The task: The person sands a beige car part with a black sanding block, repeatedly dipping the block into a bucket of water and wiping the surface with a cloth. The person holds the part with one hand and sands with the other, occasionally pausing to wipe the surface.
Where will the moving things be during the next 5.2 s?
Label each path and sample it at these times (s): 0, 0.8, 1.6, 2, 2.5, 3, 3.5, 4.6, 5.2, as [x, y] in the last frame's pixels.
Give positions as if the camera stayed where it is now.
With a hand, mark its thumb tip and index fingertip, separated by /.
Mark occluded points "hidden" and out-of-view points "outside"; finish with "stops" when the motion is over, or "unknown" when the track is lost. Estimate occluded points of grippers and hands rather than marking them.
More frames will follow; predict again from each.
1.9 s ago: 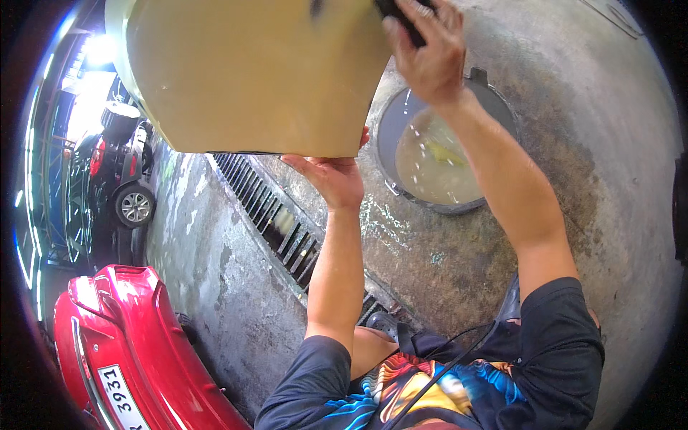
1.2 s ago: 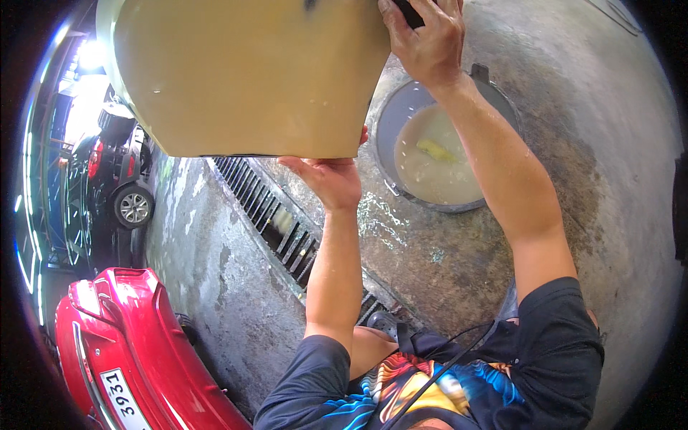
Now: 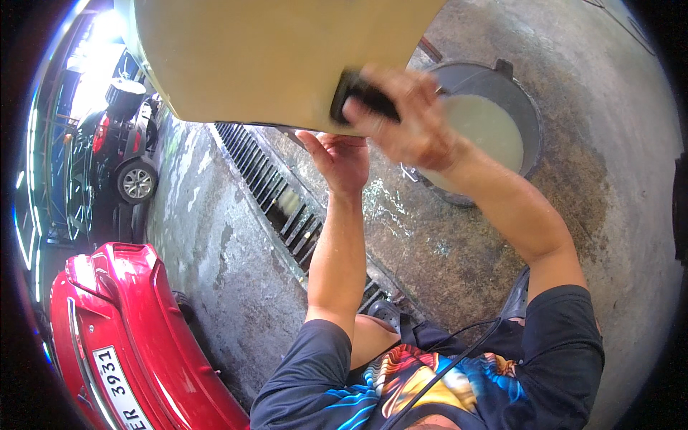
black sanding block: [374, 104] [364, 122] [364, 122] [372, 135] [424, 22] [419, 18] [382, 91] [408, 71] [399, 111]
right hand: [364, 121]/[343, 110] [352, 130]/[330, 125] [355, 144]/[333, 139] [364, 138]/[345, 122] [407, 48]/[404, 23] [402, 49]/[400, 23] [379, 106]/[357, 96] [406, 109]/[380, 96] [402, 132]/[380, 130]

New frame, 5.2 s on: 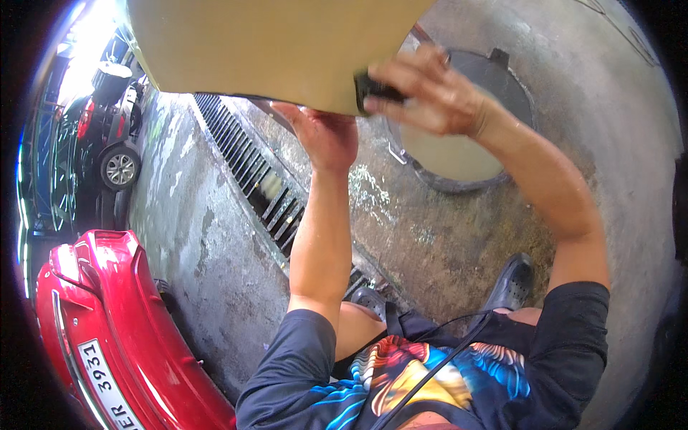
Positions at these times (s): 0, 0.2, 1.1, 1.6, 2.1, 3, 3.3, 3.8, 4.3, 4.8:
black sanding block: [391, 90] [396, 99] [391, 98] [394, 100] [431, 50] [395, 96] [432, 73] [461, 100] [459, 108] [458, 116]
left hand: [264, 105]/[322, 67] [263, 107]/[324, 74] [263, 108]/[323, 71] [260, 108]/[323, 76] [280, 107]/[341, 77] [276, 101]/[321, 75] [301, 102]/[336, 83] [373, 105]/[353, 94] [371, 97]/[353, 88] [362, 96]/[351, 92]
right hand: [393, 112]/[371, 108] [395, 116]/[371, 112] [391, 111]/[370, 108] [397, 121]/[372, 118] [415, 67]/[417, 38] [389, 117]/[369, 105] [420, 83]/[423, 60] [446, 94]/[444, 81] [452, 132]/[453, 126] [445, 94]/[438, 97]

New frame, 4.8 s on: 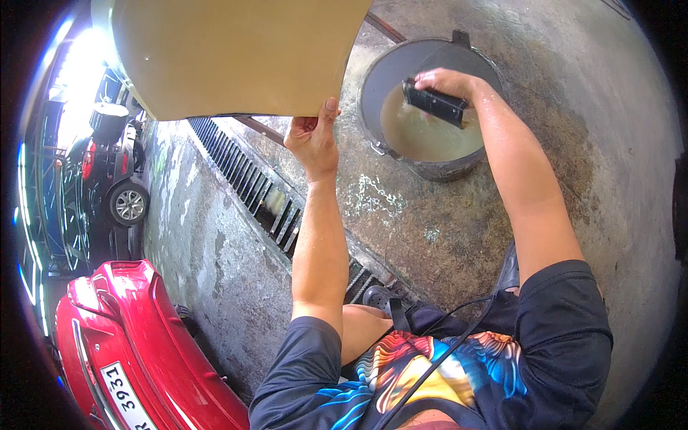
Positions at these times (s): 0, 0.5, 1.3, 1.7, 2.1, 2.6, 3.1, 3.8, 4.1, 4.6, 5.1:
black sanding block: [434, 103] [459, 67] [428, 73] [435, 70] [433, 74] [430, 78] [420, 62] [421, 43] [425, 53] [430, 57] [452, 95]
yellow-green cloth: hidden hidden hidden [433, 111] [430, 37] [479, 84] [427, 57] [321, 24] [312, 61] [302, 116] [354, 171]
left hand: [332, 100]/[324, 98] [337, 146]/[321, 146] [426, 152]/[423, 154] [412, 87]/[426, 93] [382, 15]/[415, 11] [498, 93]/[477, 72] outside [326, 42]/[334, 25] outside [318, 146]/[315, 134] [360, 192]/[362, 171]
right hand: [418, 84]/[413, 90] [435, 57]/[428, 54] [426, 73]/[420, 59] [431, 66]/[429, 57] [431, 93]/[429, 82] [454, 95]/[443, 79] [413, 37]/[385, 23] [419, 14]/[373, 4] [422, 22]/[376, 18] [426, 28]/[383, 27] [431, 87]/[418, 73]

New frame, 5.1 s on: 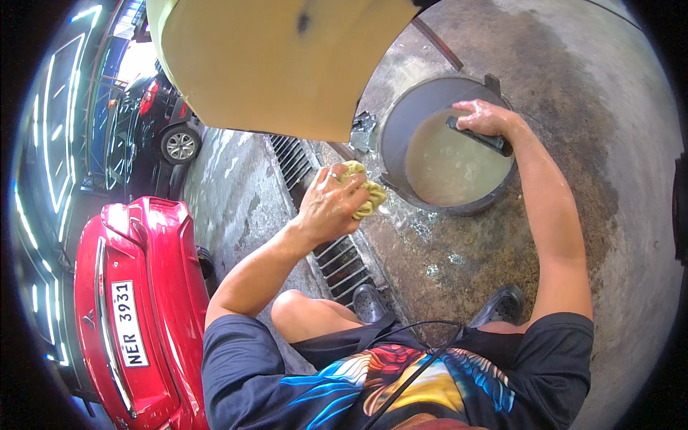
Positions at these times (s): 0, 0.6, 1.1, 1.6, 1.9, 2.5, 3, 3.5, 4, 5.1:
black sanding block: [479, 135] [478, 144] [480, 148] [477, 148] [476, 149] [477, 148] [475, 149] [473, 144] [463, 107] [409, 148]
yellow-green cloth: [359, 189] [440, 170] [465, 176] stops
left hand: [358, 209]/[363, 192] [459, 181]/[450, 174] [361, 149]/[350, 93] [359, 168]/[351, 117] [384, 113]/[377, 56] [412, 60]/[405, 8] [407, 70]/[400, 14] [400, 92]/[395, 39] [374, 186]/[377, 177] [376, 144]/[388, 131]
right hand: [459, 124]/[454, 105] [465, 138]/[470, 135] [463, 138]/[469, 138] [462, 142]/[469, 139] [462, 143]/[468, 140] [462, 140]/[468, 138] [463, 142]/[467, 141] [469, 141]/[464, 130] [461, 85]/[443, 76] [414, 158]/[404, 123]

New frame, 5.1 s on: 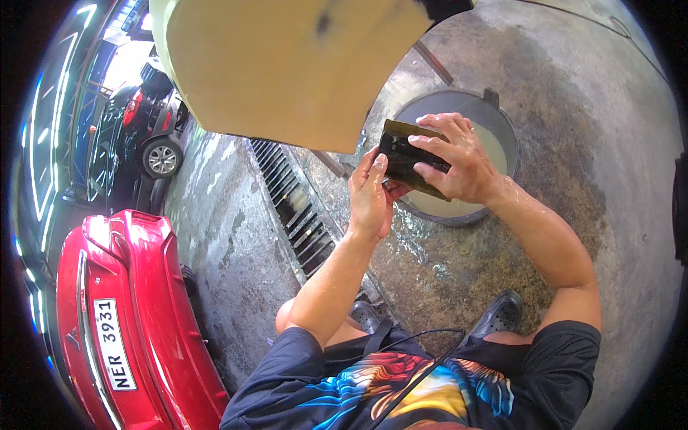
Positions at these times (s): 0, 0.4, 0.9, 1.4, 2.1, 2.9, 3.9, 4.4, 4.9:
black sanding block: [415, 159] [410, 160] [414, 174] [450, 148] [451, 117] [453, 28] [409, 70] [426, 43] [397, 75]
left hand: [382, 155]/[392, 143] [378, 152]/[388, 145] [405, 158]/[389, 148] [353, 185]/[349, 178] [338, 135]/[338, 120] [318, 134]/[322, 116] [327, 141]/[326, 114] stops
right hand: [420, 169]/[413, 134] [410, 183]/[398, 135] [411, 182]/[401, 164] [439, 148]/[436, 138] [438, 108]/[434, 84] [432, 50]/[431, 26] [402, 83]/[396, 58] [410, 74]/[411, 44] [385, 92]/[385, 68]

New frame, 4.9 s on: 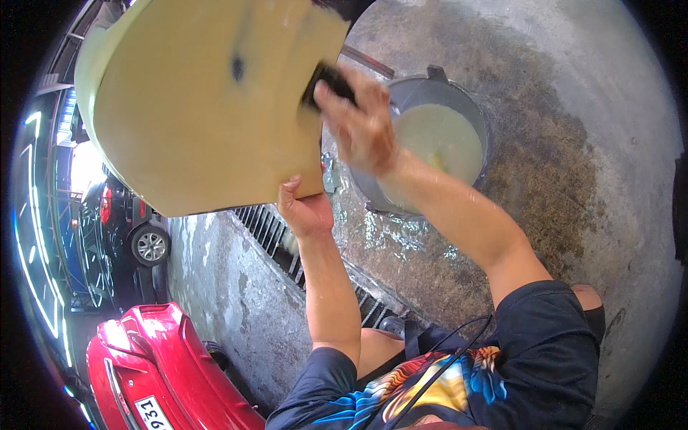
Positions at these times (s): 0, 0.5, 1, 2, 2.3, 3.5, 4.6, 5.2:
black sanding block: [333, 90] [330, 106] [352, 45] [343, 62] [343, 64] [340, 56] [384, 52] [343, 65]
right hand: [328, 112]/[318, 88] [324, 114]/[311, 90] [339, 81]/[336, 53] [336, 83]/[330, 57] [334, 82]/[329, 54] [333, 78]/[331, 48] [365, 69]/[374, 43] [336, 75]/[332, 47]

